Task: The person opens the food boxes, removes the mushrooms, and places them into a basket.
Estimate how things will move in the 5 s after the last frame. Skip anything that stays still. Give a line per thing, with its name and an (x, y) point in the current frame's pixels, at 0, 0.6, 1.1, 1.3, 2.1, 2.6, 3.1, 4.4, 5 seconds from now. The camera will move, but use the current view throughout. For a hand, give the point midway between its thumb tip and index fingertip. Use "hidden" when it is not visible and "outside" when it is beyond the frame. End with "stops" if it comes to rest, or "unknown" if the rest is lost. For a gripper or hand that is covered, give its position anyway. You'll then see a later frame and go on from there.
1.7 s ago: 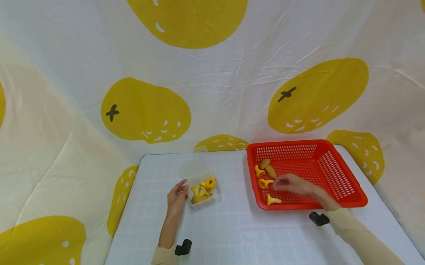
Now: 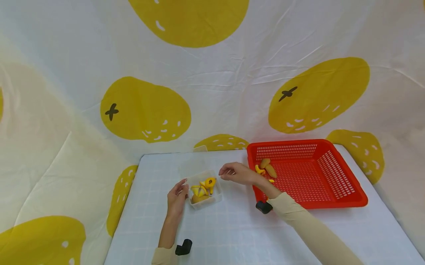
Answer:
large tan porcini mushroom: (199, 198) (199, 198) (199, 198) (197, 198) (203, 191) (214, 179) (232, 171) (275, 163) (279, 165)
right hand: (220, 178) (206, 186) (199, 198) (198, 199) (203, 191) (216, 178) (233, 169) (277, 160) (282, 162)

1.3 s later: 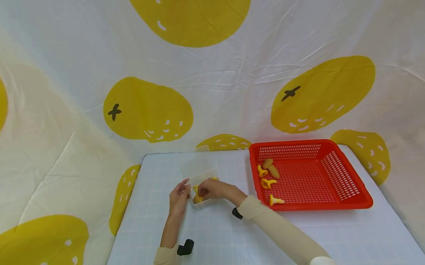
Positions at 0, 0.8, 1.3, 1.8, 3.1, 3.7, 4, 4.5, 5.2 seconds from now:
large tan porcini mushroom: (199, 198) (205, 191) (216, 179) (234, 171) (277, 163) (281, 165) (282, 166) stops
right hand: (200, 199) (204, 191) (218, 178) (235, 169) (280, 160) (285, 163) (285, 164) (289, 168) (283, 162)

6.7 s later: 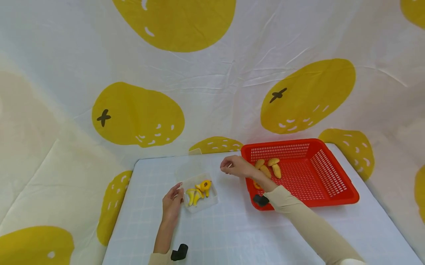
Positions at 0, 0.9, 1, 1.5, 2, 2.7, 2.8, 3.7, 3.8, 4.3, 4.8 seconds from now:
slender yellow chanterelle mushroom: (197, 196) (197, 196) (197, 196) (197, 196) (197, 196) (196, 197) (196, 197) (195, 198) (195, 195) (199, 186) (212, 175)
right hand: (221, 171) (199, 185) (199, 186) (200, 192) unknown

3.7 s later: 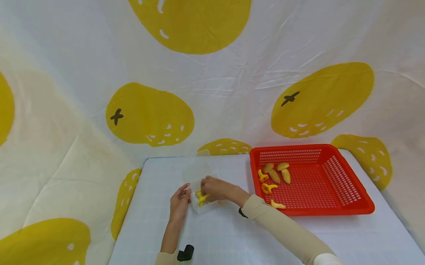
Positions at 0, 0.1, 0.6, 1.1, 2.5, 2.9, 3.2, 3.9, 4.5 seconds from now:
slender yellow chanterelle mushroom: (203, 199) (203, 196) (206, 187) (220, 177) (275, 176) (280, 184) (281, 187) stops
right hand: (203, 201) (204, 199) (207, 190) (221, 180) (277, 179) (282, 188) (283, 190) (276, 180) (256, 175)

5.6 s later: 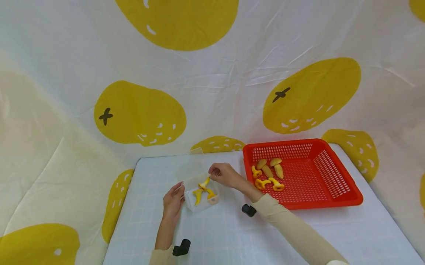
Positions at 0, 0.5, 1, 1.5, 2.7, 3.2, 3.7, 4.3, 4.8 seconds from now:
curved yellow chanterelle mushroom: (198, 195) (198, 195) (198, 196) (197, 195) (222, 176) (243, 172) (260, 177) (271, 188) (268, 192)
right hand: (209, 177) (197, 187) (195, 194) (196, 191) (226, 174) (249, 171) (266, 175) (277, 187) (273, 189)

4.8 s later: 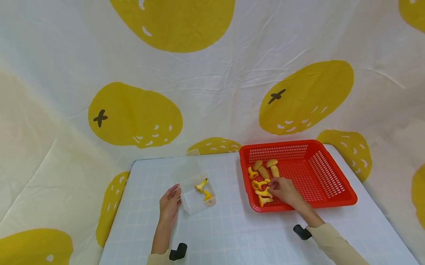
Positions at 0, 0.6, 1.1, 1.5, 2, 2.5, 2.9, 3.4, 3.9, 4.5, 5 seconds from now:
yellow chanterelle mushroom with dark center: (201, 185) (201, 185) (201, 185) (201, 185) (201, 185) (201, 185) (201, 185) (198, 187) (196, 188) (203, 185) (217, 176)
right hand: (269, 190) (262, 180) (248, 175) (233, 174) (214, 176) (199, 184) (193, 189) (194, 187) (196, 189) (203, 183) (219, 175)

